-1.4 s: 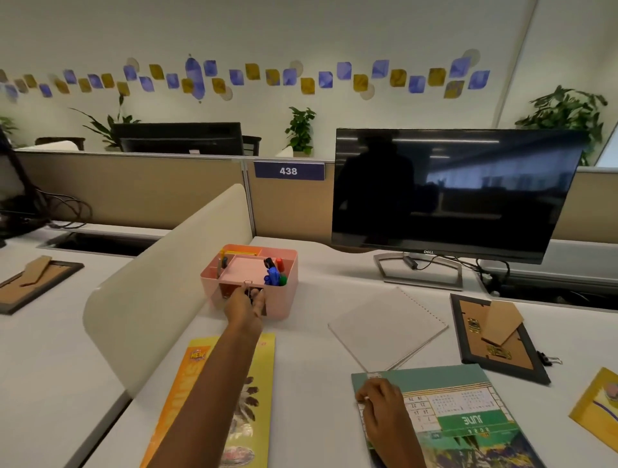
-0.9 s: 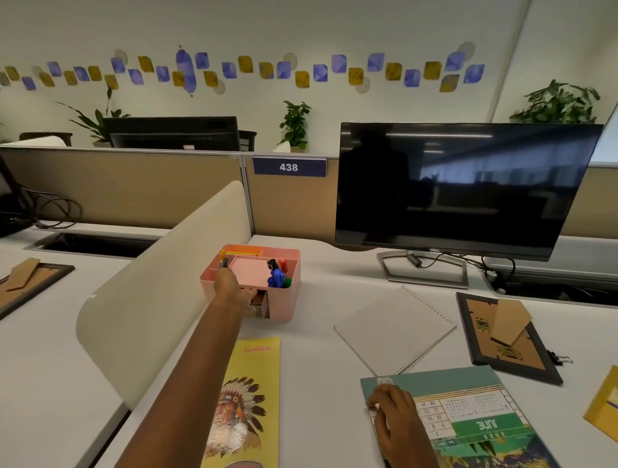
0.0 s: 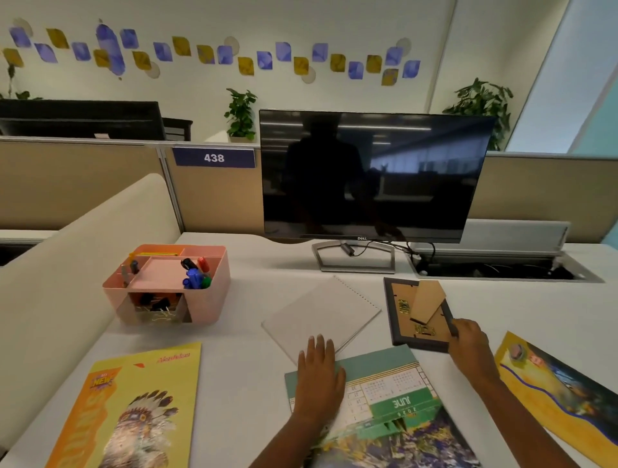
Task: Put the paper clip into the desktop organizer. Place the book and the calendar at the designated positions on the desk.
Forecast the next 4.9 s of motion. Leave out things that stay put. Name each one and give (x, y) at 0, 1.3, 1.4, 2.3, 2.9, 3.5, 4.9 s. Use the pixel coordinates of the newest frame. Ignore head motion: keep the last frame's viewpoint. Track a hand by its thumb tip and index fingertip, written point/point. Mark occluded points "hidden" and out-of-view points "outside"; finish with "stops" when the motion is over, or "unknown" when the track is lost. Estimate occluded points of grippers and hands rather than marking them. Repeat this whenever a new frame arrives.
black binder clip: (454, 329) (307, 376) (287, 385) hidden hidden hidden hidden
large yellow book with headdress portrait: (130, 417) (130, 417) (130, 417) (130, 417) (130, 417) (130, 417) (194, 414)
spiral desk calendar: (377, 415) (377, 415) (377, 415) (377, 415) (377, 415) (377, 415) (424, 422)
left hand: (333, 351)/(333, 376) (303, 353)/(319, 368) (291, 363)/(303, 369) (138, 283)/(138, 281) (179, 306)/(173, 299) (213, 324)/(205, 311) (280, 374)/(263, 387)
right hand: (456, 337)/(455, 331) (305, 373)/(303, 348) (296, 374)/(295, 350) (295, 401)/(286, 399) (296, 403)/(286, 400) (297, 405)/(288, 400) (342, 428)/(337, 390)

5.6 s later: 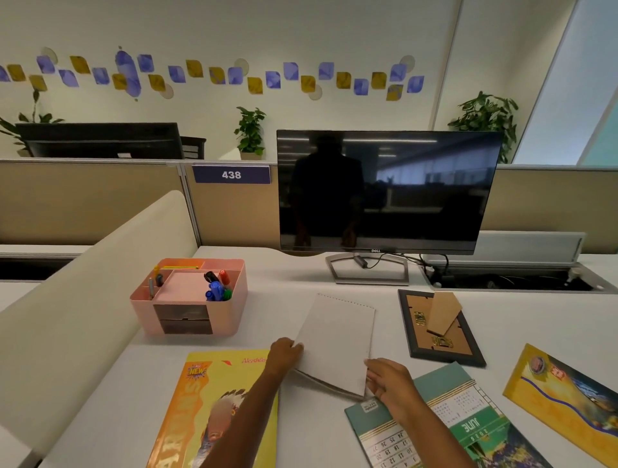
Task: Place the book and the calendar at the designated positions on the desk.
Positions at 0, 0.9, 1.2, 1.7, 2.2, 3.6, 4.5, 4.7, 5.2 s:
large yellow book with headdress portrait: (217, 415) (224, 441) (239, 434) (299, 397) (292, 398) stops
white spiral notepad: (334, 343) (234, 412) (243, 403) (297, 375) (305, 393) stops
yellow butterfly notebook: (570, 400) (570, 400) (570, 400) (570, 400) (570, 400) outside (462, 409) (379, 402) (287, 406)
spiral desk calendar: (444, 429) (444, 429) (444, 429) (444, 429) (454, 447) (439, 425) stops
left hand: (297, 345)/(295, 358) (187, 403)/(184, 419) (210, 412)/(199, 414) (269, 393)/(255, 380) (393, 400)/(383, 373) (516, 381)/(531, 381) (332, 312)/(308, 301) (298, 345)/(300, 344) (261, 382)/(246, 372)
right hand: (363, 366)/(366, 369) (268, 417)/(283, 385) (269, 409)/(287, 376) (326, 399)/(331, 368) (434, 398)/(432, 377) (572, 422)/(565, 430) (416, 377)/(417, 378) (366, 378)/(367, 383) (319, 401)/(330, 385)

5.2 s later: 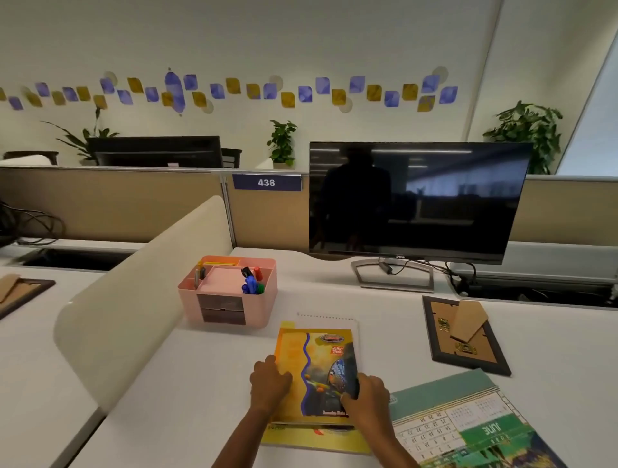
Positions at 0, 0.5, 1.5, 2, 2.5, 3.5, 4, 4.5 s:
large yellow book with headdress portrait: (317, 388) (306, 388) (302, 336) (272, 353) (217, 382) (177, 387) stops
white spiral notepad: (324, 338) (318, 336) (312, 321) (284, 314) (235, 336) (204, 344) (207, 341) (209, 337)
yellow butterfly notebook: (315, 374) (305, 376) (298, 357) (270, 369) (213, 398) (177, 397) stops
left hand: (288, 370)/(275, 361) (284, 367)/(278, 366) (280, 369)/(272, 344) (246, 380)/(240, 356) (188, 401)/(188, 384) (162, 375)/(144, 378) (166, 381)/(144, 379) (255, 406)/(246, 397)
right hand: (341, 392)/(352, 380) (331, 390)/(346, 387) (332, 364)/(341, 353) (305, 378)/(312, 366) (246, 398)/(260, 383) (207, 396)/(214, 388) (210, 402)/(215, 403) (279, 400)/(270, 390)

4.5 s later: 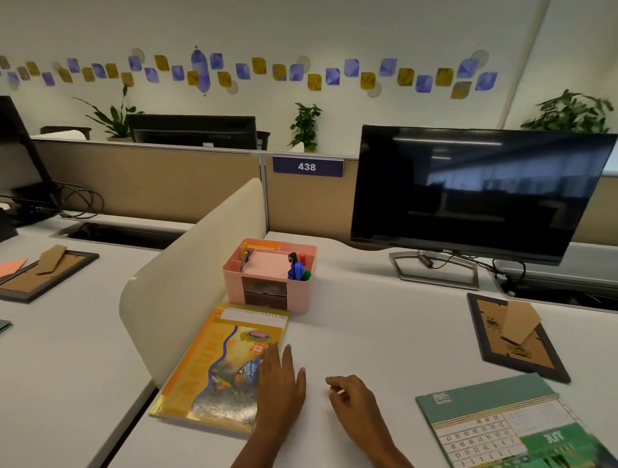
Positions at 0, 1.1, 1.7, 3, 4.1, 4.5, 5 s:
spiral desk calendar: (512, 429) (517, 459) (517, 424) (484, 356) outside outside outside
left hand: (303, 392)/(292, 381) (460, 433)/(441, 429) (438, 327)/(447, 345) (413, 361)/(423, 361) (590, 335)/(591, 336) (603, 340)/(602, 342) (589, 362)/(577, 346)
right hand: (330, 389)/(321, 378) (601, 457)/(603, 450) outside (538, 398)/(541, 390) outside outside outside

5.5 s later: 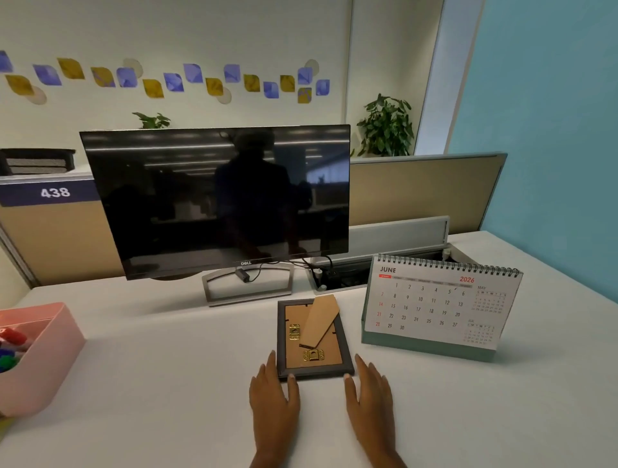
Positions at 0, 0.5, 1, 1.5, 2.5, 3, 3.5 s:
black picture frame: (314, 337) (315, 347) (307, 350) (292, 369) (294, 334) (309, 301) (314, 295)
left hand: (290, 375)/(271, 352) (276, 390)/(281, 356) (262, 324)/(263, 311) (248, 358)/(264, 366) (253, 329)/(266, 333) (276, 300)/(283, 293) (280, 310)/(281, 304)
right hand: (344, 376)/(354, 356) (352, 391)/(335, 359) (342, 316)/(346, 312) (324, 325)/(324, 309) (316, 371)/(327, 339) (327, 331)/(341, 312) (333, 325)/(348, 305)

